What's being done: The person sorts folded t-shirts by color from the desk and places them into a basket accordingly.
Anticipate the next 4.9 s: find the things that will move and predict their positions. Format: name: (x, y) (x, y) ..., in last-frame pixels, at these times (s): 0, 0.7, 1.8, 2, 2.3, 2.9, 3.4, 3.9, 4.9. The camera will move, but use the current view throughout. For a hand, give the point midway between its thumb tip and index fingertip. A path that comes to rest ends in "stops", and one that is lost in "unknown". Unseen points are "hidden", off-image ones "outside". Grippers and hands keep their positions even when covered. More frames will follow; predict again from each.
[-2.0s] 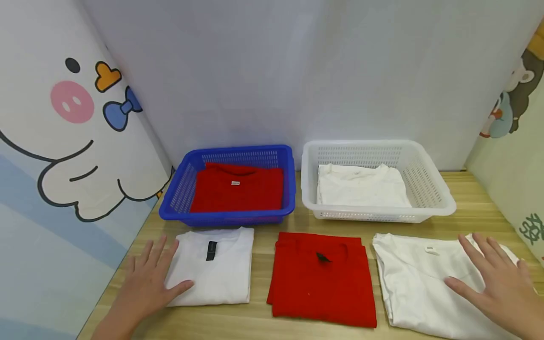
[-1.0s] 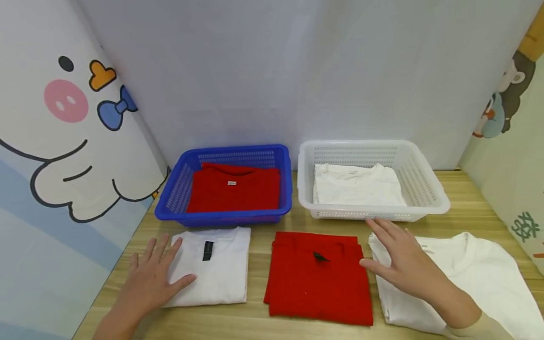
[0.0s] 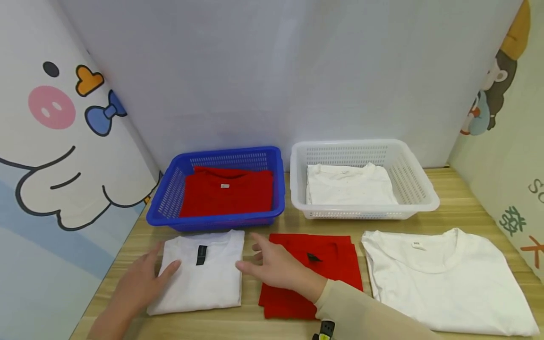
folded white t-shirt with black tag: (200, 273) (200, 273) (199, 275) (202, 277) (204, 277) (210, 273) (211, 274) (210, 277) (292, 245)
left hand: (173, 247) (165, 247) (178, 253) (182, 257) (189, 257) (192, 257) (191, 260) (187, 258) (255, 230)
right hand: (242, 243) (238, 243) (236, 244) (237, 245) (233, 249) (231, 245) (234, 248) (237, 248) (311, 221)

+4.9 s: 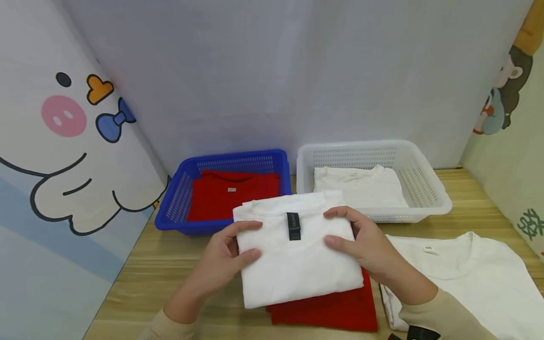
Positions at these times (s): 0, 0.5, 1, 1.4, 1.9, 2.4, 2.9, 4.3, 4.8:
folded white t-shirt with black tag: (298, 249) (335, 220) (353, 180) (354, 161) (349, 173) (352, 182) (352, 188) stops
left hand: (261, 234) (294, 204) (312, 165) (317, 155) (314, 166) (319, 174) (320, 187) (321, 195) (323, 173)
right hand: (317, 225) (354, 199) (369, 160) (365, 144) (356, 158) (358, 167) (360, 179) (358, 183) (363, 167)

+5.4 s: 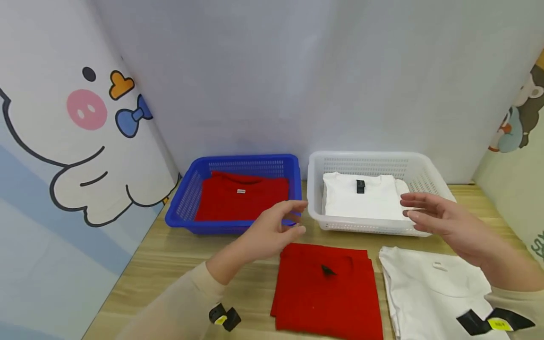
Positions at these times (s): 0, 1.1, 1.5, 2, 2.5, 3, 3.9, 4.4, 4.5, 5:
folded red t-shirt with black tag: (327, 291) (327, 291) (327, 291) (325, 291) (327, 291) (324, 293) (320, 285) (312, 262) (307, 253) (274, 206)
left hand: (301, 213) (286, 261) (291, 261) (288, 255) (294, 261) (293, 270) (285, 263) (274, 241) (269, 234) (241, 186)
right hand: (393, 205) (361, 261) (353, 261) (349, 262) (344, 259) (337, 274) (341, 265) (335, 244) (330, 235) (299, 190)

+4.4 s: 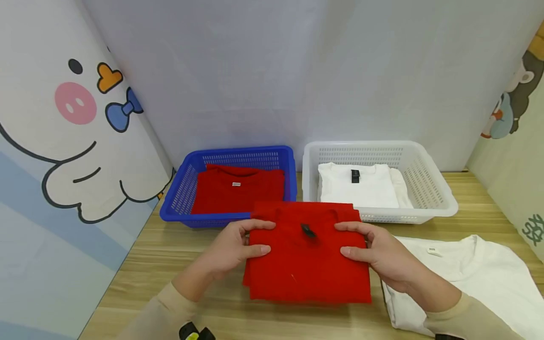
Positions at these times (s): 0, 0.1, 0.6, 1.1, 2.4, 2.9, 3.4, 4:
folded red t-shirt with black tag: (308, 252) (303, 244) (269, 198) (248, 177) (242, 194) stops
left hand: (270, 233) (265, 226) (235, 179) (220, 162) (217, 188) (217, 192) stops
right hand: (330, 234) (326, 226) (294, 182) (268, 160) (260, 184) (262, 188) stops

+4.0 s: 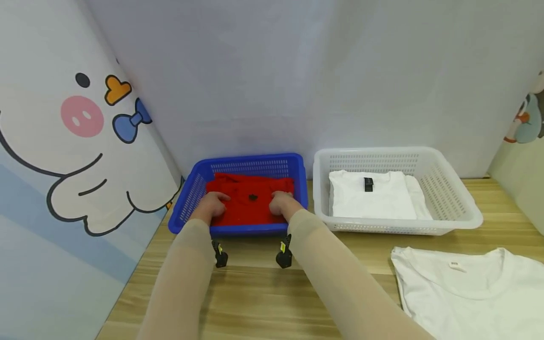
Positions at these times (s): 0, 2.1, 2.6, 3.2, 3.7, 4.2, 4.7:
larger folded white t-shirt with white tag: (483, 299) (483, 299) (483, 299) (474, 303) (432, 302) (387, 301) (352, 297)
left hand: (226, 202) (352, 251) (409, 279) (413, 295) (375, 292) (331, 290) unknown

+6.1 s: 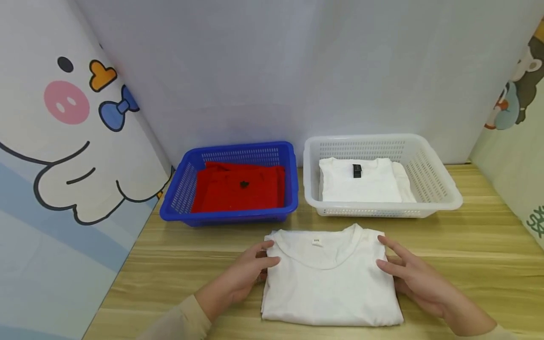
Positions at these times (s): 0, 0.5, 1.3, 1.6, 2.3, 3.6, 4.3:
larger folded white t-shirt with white tag: (328, 277) (329, 276) (334, 280) (343, 278) (369, 221) (374, 179) (369, 181)
left hand: (275, 246) (282, 255) (278, 254) (284, 255) (301, 203) (324, 167) (325, 184)
right hand: (368, 243) (359, 250) (363, 256) (373, 254) (406, 199) unknown

